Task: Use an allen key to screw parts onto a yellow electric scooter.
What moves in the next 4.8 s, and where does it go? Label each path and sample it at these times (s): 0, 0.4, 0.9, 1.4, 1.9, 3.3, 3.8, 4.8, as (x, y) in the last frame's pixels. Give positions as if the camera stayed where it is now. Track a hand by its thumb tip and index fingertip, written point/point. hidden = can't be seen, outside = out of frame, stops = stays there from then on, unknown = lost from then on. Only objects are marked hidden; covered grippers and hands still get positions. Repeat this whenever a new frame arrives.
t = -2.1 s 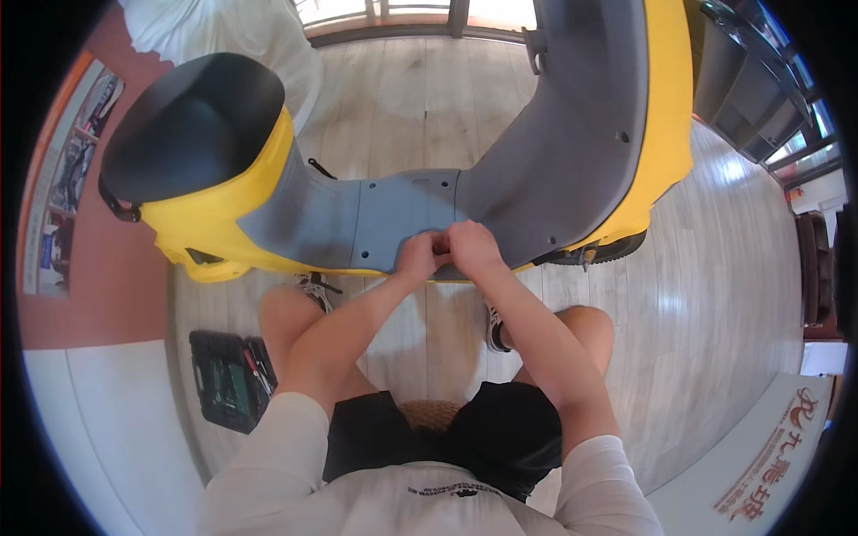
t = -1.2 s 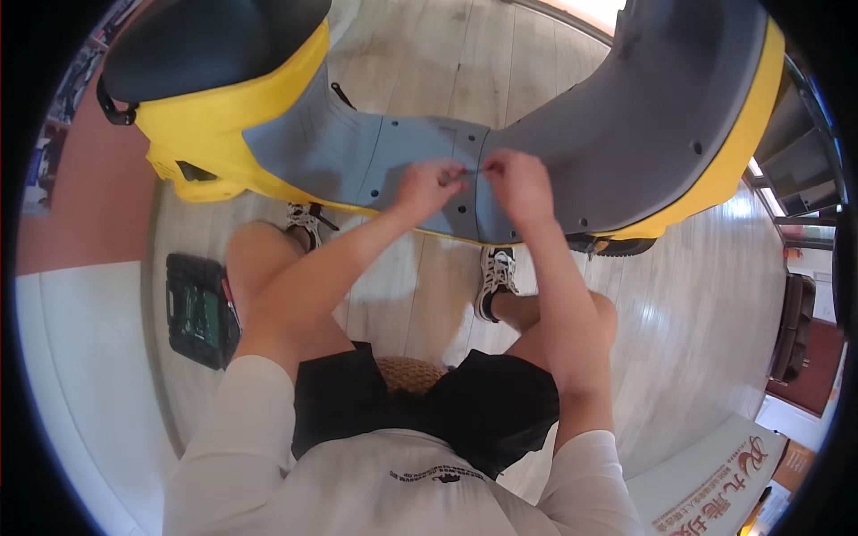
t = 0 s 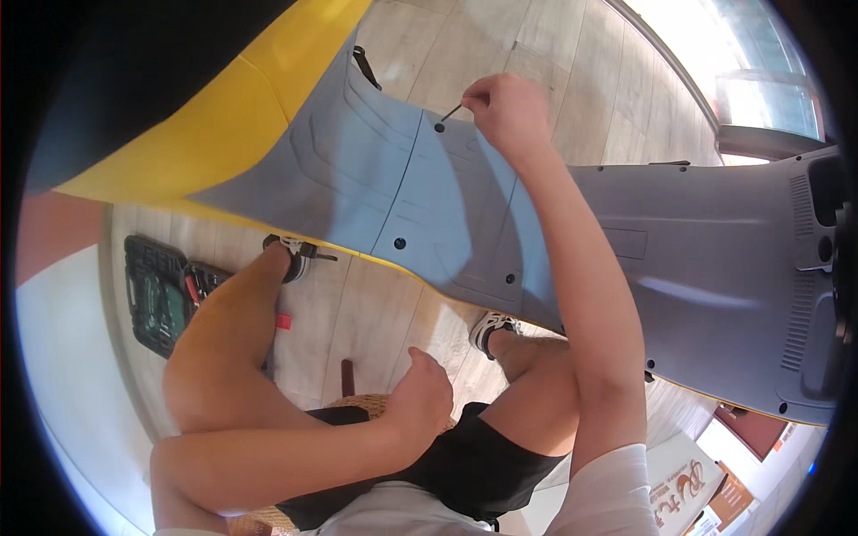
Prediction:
black L-shaped allen key: (454, 110) (455, 121) (465, 128) (443, 123) hidden (449, 104) (444, 103) (437, 102)
left hand: (423, 398)/(428, 375) (438, 396)/(442, 371) (451, 405)/(454, 382) (446, 407)/(449, 382) (463, 410)/(473, 383) (455, 407)/(457, 383) stops
right hand: (470, 104)/(468, 103) (477, 116)/(470, 117) (479, 135)/(473, 131) (472, 118)/(464, 117) (458, 89)/(449, 64) (440, 123)/(448, 112) (437, 119)/(447, 109) (431, 123)/(440, 109)

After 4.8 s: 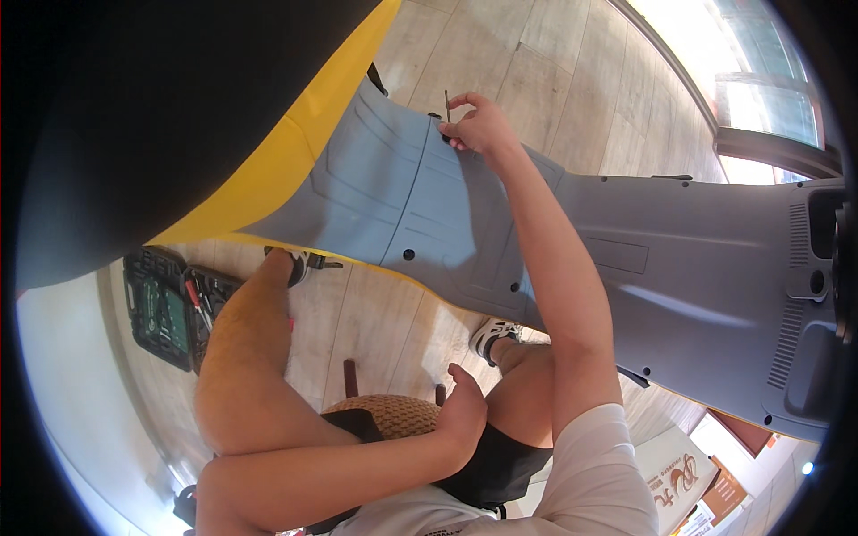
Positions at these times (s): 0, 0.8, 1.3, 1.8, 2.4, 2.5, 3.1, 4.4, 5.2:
black L-shaped allen key: (448, 107) (439, 107) (402, 117) (417, 124) (432, 99) (432, 99) (432, 99) hidden (505, 352)
left hand: (460, 411)/(462, 386) (462, 411)/(462, 387) (460, 412)/(462, 388) (460, 412)/(466, 387) (460, 414)/(465, 390) (462, 414)/(467, 389) (426, 347)/(439, 305) (476, 91)/(479, 106) (476, 374)/(471, 365)
right hand: (442, 129)/(451, 114) (440, 131)/(435, 104) (422, 138)/(412, 128) (449, 135)/(439, 128) (496, 127)/(489, 125) (508, 121)/(503, 117) (480, 104)/(487, 93) (476, 201)/(495, 165) (382, 373)/(391, 372)

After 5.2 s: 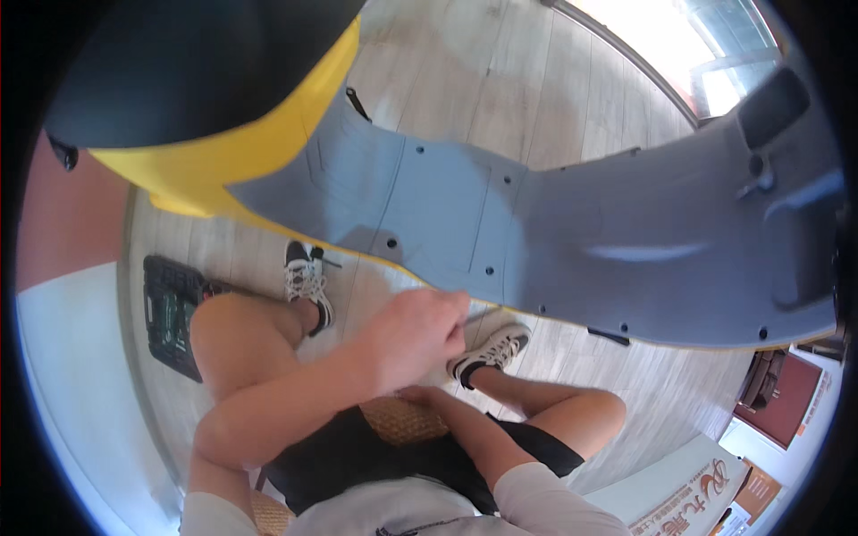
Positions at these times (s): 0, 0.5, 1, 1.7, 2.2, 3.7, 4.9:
black L-shaped allen key: (480, 314) (474, 233) (475, 192) (454, 134) (432, 146) (437, 146) (438, 137)
woven wicker stool: (404, 421) (428, 388) (411, 386) stops
left hand: (453, 332)/(446, 320) (446, 242)/(444, 231) (478, 224)/(470, 180) (424, 130)/(428, 118) (419, 152)/(433, 138) (434, 146)/(432, 143) (435, 147)/(427, 148)
right hand: (388, 381)/(398, 383) (396, 356)/(409, 362) (483, 277)/(489, 263) (474, 133)/(474, 132) (442, 136)/(444, 138) (448, 135)/(456, 136) (439, 120)/(453, 123)

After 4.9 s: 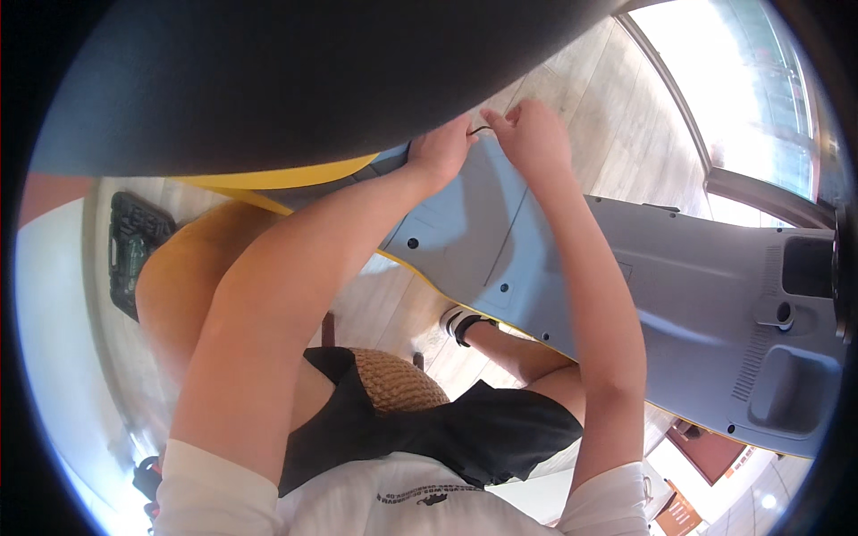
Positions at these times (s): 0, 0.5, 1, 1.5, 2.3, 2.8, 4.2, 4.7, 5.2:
left hand: (473, 138)/(464, 137) (472, 139)/(469, 136) (475, 142)/(467, 137) (477, 139)/(467, 135) (470, 137)/(467, 133) (468, 137)/(470, 128) (452, 128)/(469, 124) (468, 134)/(467, 125) (474, 134)/(470, 126)
right hand: (493, 114)/(506, 123) (491, 137)/(492, 136) (490, 138)/(490, 138) (492, 130)/(488, 128) (476, 133)/(473, 129) (481, 135)/(479, 127) (494, 126)/(493, 125) (487, 127)/(481, 122) (486, 128)/(477, 116)

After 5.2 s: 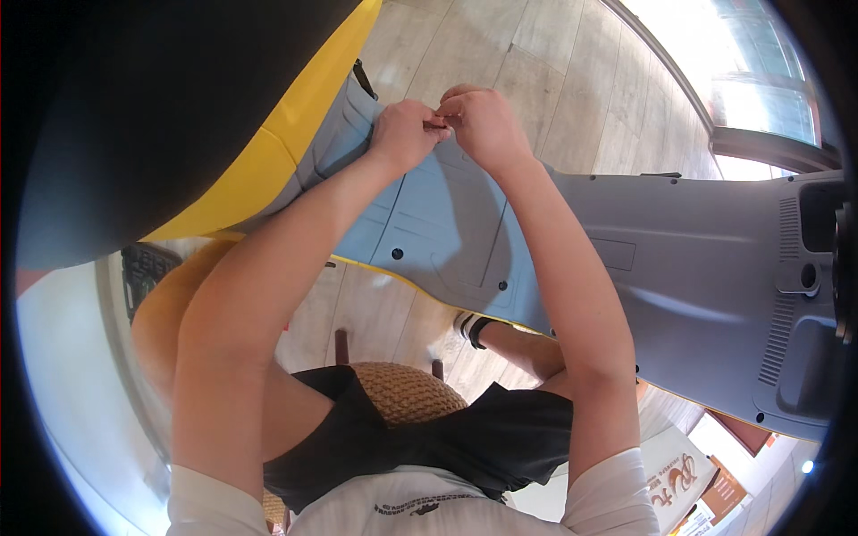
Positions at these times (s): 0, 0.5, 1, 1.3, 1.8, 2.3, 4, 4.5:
right hand: (452, 123)/(442, 113) (456, 113)/(451, 106) (459, 123)/(452, 119) (462, 126)/(449, 122) (467, 121)/(457, 116) (468, 120)/(463, 116) (440, 122)/(444, 114) (443, 130)/(438, 121)

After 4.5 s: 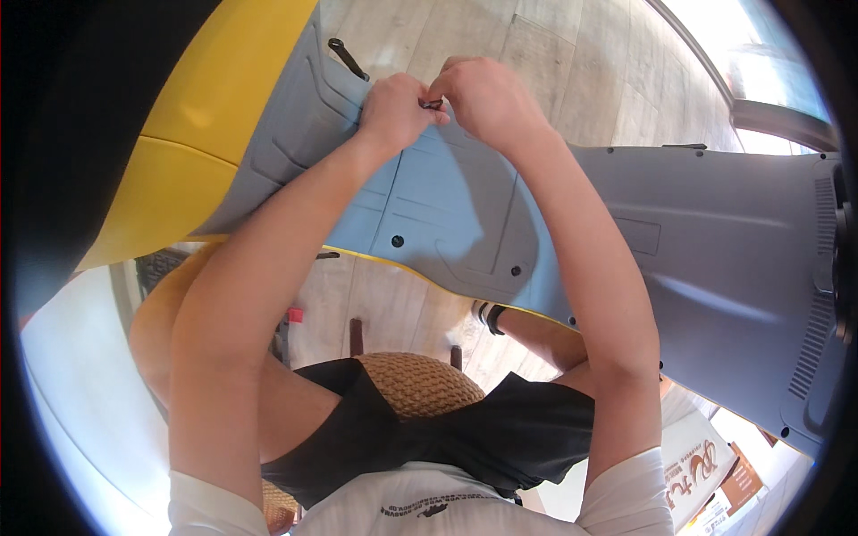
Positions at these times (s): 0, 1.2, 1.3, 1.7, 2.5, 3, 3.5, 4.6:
black L-shaped allen key: (432, 105) (420, 96) (420, 97) (441, 103) (439, 93) (555, 133) (552, 157) (537, 143)
left hand: (440, 117)/(431, 108) (428, 104)/(418, 102) (427, 106)/(417, 101) (425, 112)/(423, 100) (410, 101)/(423, 98) (415, 103)/(420, 98) (499, 120)/(517, 118) (535, 153)/(540, 145)
right hand: (440, 106)/(435, 97) (430, 102)/(434, 102) (429, 105)/(432, 104) (457, 103)/(452, 102) (462, 88)/(452, 87) (579, 131)/(579, 129) (568, 154)/(571, 154) (554, 150)/(557, 148)

